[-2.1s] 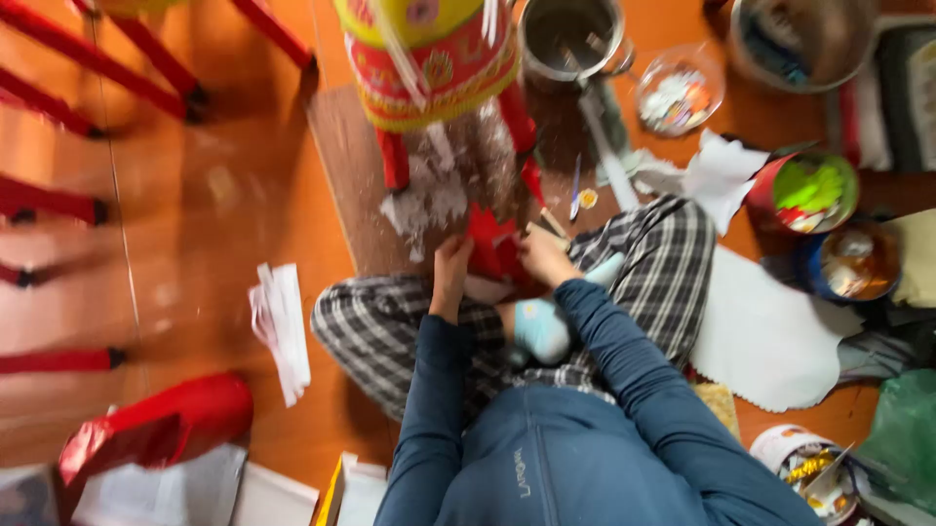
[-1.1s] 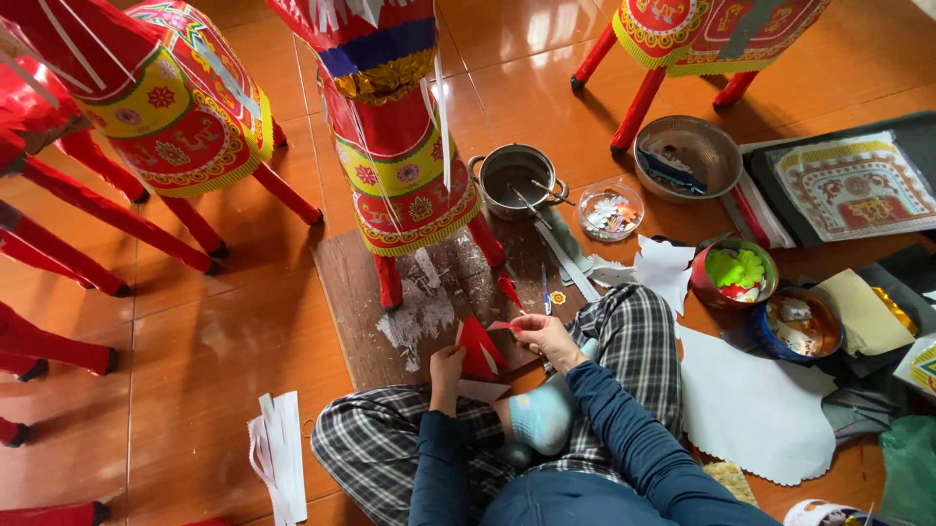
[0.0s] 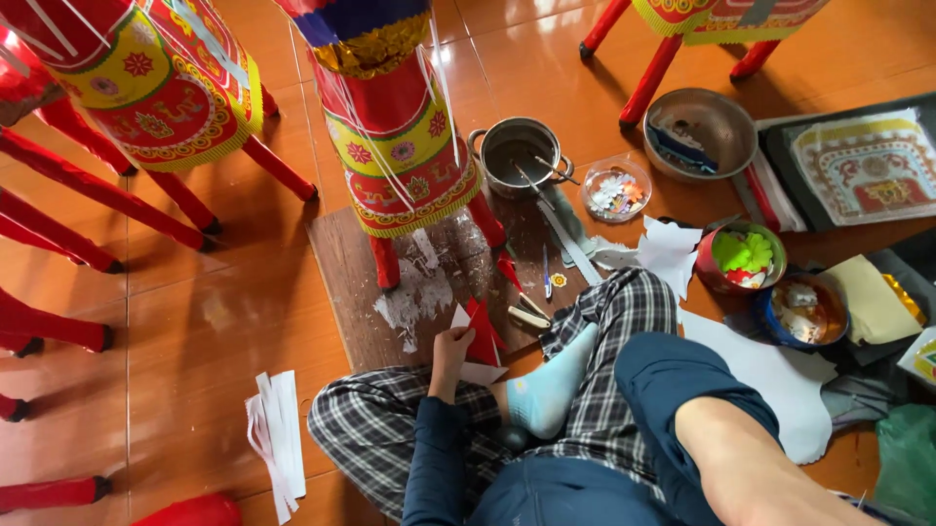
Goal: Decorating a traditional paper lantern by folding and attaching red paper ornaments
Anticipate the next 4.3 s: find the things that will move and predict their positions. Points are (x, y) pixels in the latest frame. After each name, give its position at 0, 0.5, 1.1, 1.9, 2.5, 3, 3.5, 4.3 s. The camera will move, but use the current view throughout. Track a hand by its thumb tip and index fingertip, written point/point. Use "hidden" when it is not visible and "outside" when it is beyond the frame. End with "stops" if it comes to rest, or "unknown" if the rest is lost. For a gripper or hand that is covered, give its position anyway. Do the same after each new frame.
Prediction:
red paper ornament piece: (477, 336) (476, 334) (479, 333) (489, 328) (487, 322) (485, 318) (486, 318) (488, 325)
right hand: (626, 397)/(606, 400) (579, 290)/(562, 286) (515, 288)/(503, 287) (491, 321)/(496, 323) stops

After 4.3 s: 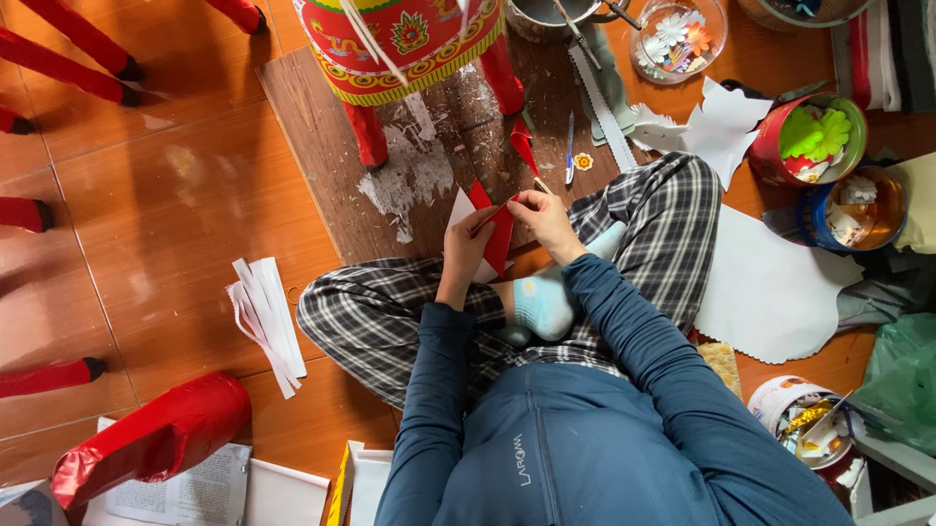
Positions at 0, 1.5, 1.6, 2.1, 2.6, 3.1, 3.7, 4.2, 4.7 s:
red paper ornament piece: (500, 215) (499, 227) (500, 226) (496, 219) (492, 217) (496, 216) (497, 211) (503, 227) (511, 235)
left hand: (491, 223)/(497, 208) (494, 231)/(497, 219) (496, 231)/(498, 219) (503, 226)/(505, 223) (495, 222)/(496, 226) (492, 224)/(493, 219) (491, 219)/(492, 217) (503, 232)/(502, 229) (503, 240)/(511, 233)
right hand: (505, 203)/(508, 206) (511, 209)/(512, 212) (510, 211)/(512, 214) (521, 196)/(521, 199) (517, 202)/(516, 201) (520, 199)/(521, 199) (539, 187)/(537, 179) (528, 221)/(527, 215) (544, 219)/(535, 214)

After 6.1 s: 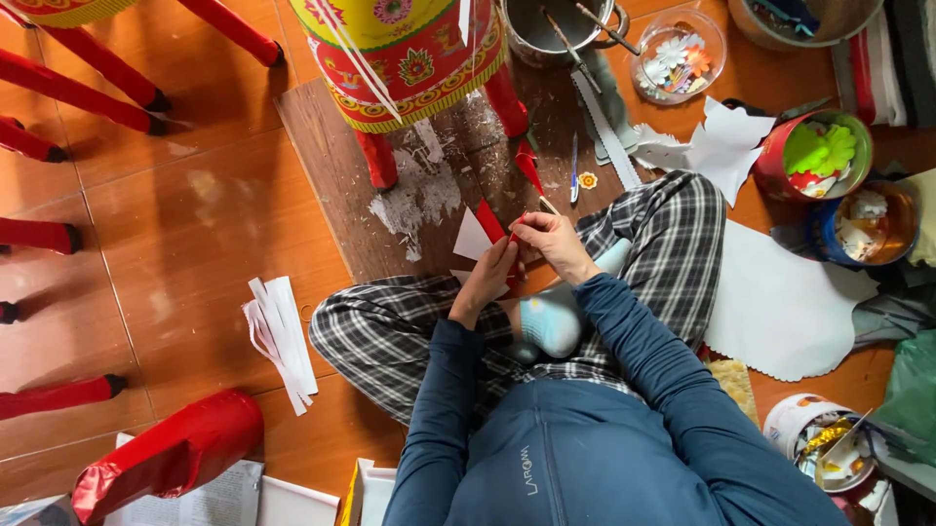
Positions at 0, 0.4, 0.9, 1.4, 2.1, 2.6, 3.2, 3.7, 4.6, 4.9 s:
red paper ornament piece: (513, 243) (515, 240) (514, 253) (505, 253) (510, 251) (517, 250) (507, 264) (494, 250) (485, 249) (494, 247)
left hand: (517, 241)/(524, 249) (517, 238)/(525, 253) (501, 254)/(514, 259) (501, 248)/(506, 259) (506, 243)/(508, 248) (508, 259)/(507, 257) (505, 259)/(504, 259) (482, 241)/(485, 240) (479, 242)/(478, 238) (498, 255)/(499, 253)
right hand: (512, 234)/(515, 227) (515, 221)/(515, 219) (514, 218)/(518, 218) (504, 234)/(503, 239) (507, 231)/(508, 232) (514, 213)/(520, 214) (505, 230)/(513, 239) (506, 242)/(507, 242) (499, 276)/(492, 262) (497, 258)/(502, 246)

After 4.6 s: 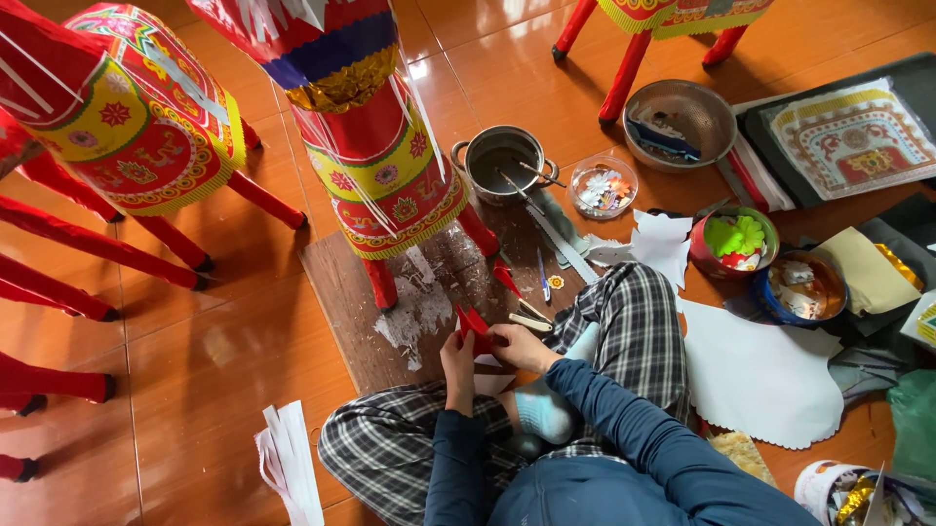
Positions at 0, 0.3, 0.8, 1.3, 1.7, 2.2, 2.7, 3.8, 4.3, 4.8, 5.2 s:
red paper ornament piece: (474, 330) (481, 327) (497, 345) (483, 329) (493, 326) (489, 326) (491, 332) (489, 336) (490, 339) (490, 330) (493, 326)
left hand: (469, 326)/(467, 325) (487, 336)/(488, 335) (498, 341)/(494, 342) (477, 330)/(471, 310) (484, 330)/(484, 335) (472, 331)/(472, 332) (470, 329)/(476, 333) (478, 329)/(470, 325) (486, 335)/(479, 333) (490, 338)/(490, 332) (493, 337)/(494, 333)
right hand: (489, 350)/(481, 339) (484, 334)/(488, 325) (508, 306)/(506, 306) (497, 336)/(490, 335) (502, 320)/(504, 315) (501, 318)/(501, 311) (504, 318)/(502, 316) (500, 335)/(492, 322) (498, 338)/(496, 331) (496, 344)/(494, 338) (497, 348)/(495, 344)

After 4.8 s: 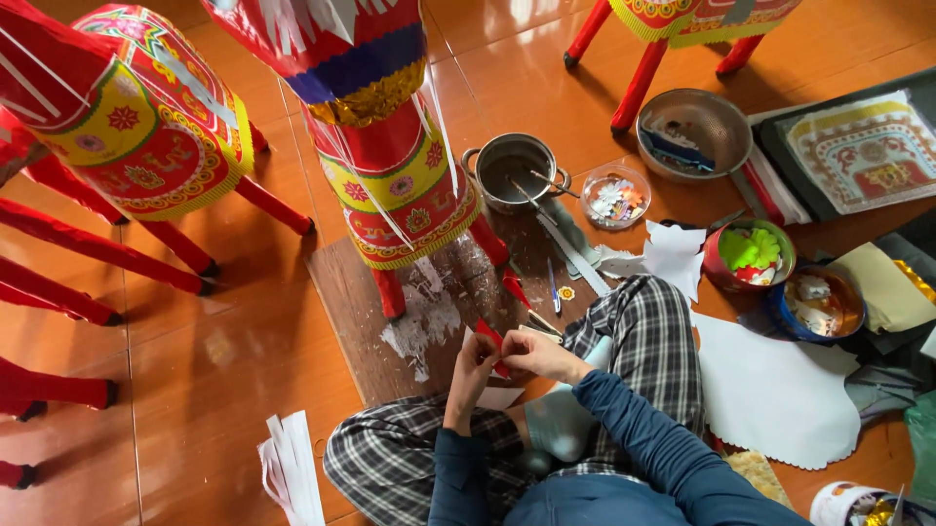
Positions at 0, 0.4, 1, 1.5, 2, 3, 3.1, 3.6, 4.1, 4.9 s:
red paper ornament piece: (496, 348) (499, 343) (500, 342) (508, 330) (503, 333) (517, 359) (515, 353) (493, 343) (503, 335) (526, 338)
small cream stapler: (541, 327) (541, 327) (541, 327) (541, 327) (541, 327) hidden hidden (526, 334) (521, 342) (519, 353)
left hand: (496, 356)/(496, 350) (499, 355)/(500, 351) (504, 359)/(502, 341) (499, 356)/(505, 360) (492, 362)/(497, 364) (504, 370)/(509, 375) (504, 369)/(508, 375) (484, 351)/(487, 356) (490, 349)/(491, 351) (505, 367)/(511, 345)
right hand: (502, 362)/(500, 356) (503, 366)/(501, 362) (507, 366)/(501, 357) (503, 354)/(504, 335) (500, 360)/(497, 337) (517, 316)/(516, 319) (519, 315)/(515, 319) (522, 334)/(532, 320) (519, 343)/(516, 330) (513, 360)/(514, 358)

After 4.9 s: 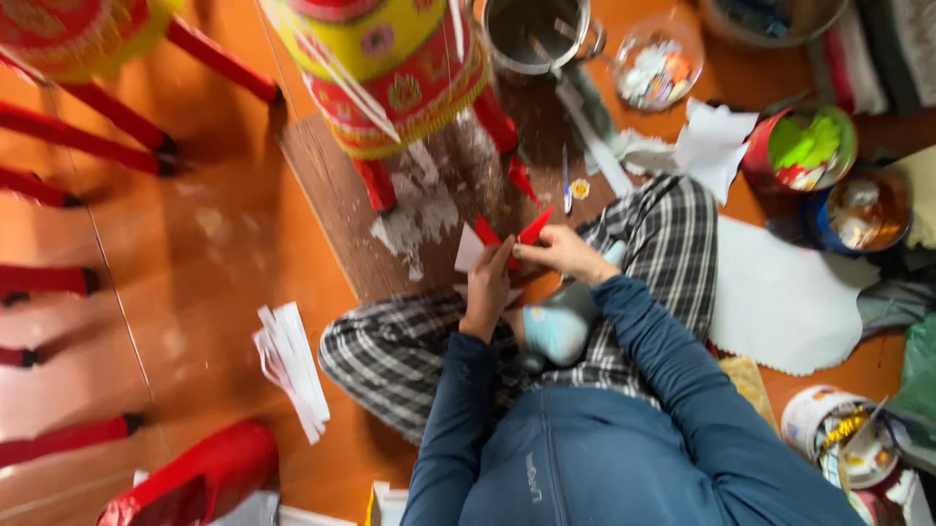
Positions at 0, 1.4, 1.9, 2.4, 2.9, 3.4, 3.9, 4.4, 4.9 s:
red paper ornament piece: (534, 228) (516, 223) (540, 163) (550, 173) stops
red paper piece with white back: (469, 248) (469, 248) (469, 248) (469, 248) (492, 255) (496, 260) (497, 262) (504, 262) (506, 248)
small cream stapler: (524, 247) (508, 244) (523, 184) (524, 217) (539, 231) stops
left hand: (508, 259)/(516, 237) (517, 289)/(507, 259) (465, 251)/(440, 246) (463, 243)/(454, 244) (466, 224)/(478, 235) (483, 227)/(487, 238) (478, 231)/(482, 233) (477, 238)/(484, 230) (495, 249)/(495, 238)
right hand: (517, 253)/(518, 250) (501, 251)/(502, 234) (536, 198)/(530, 177) (533, 230)/(524, 208) (511, 253)/(517, 255) (516, 253)/(516, 253) (518, 253)/(520, 250) (517, 249)/(521, 245) (520, 233)/(522, 231)

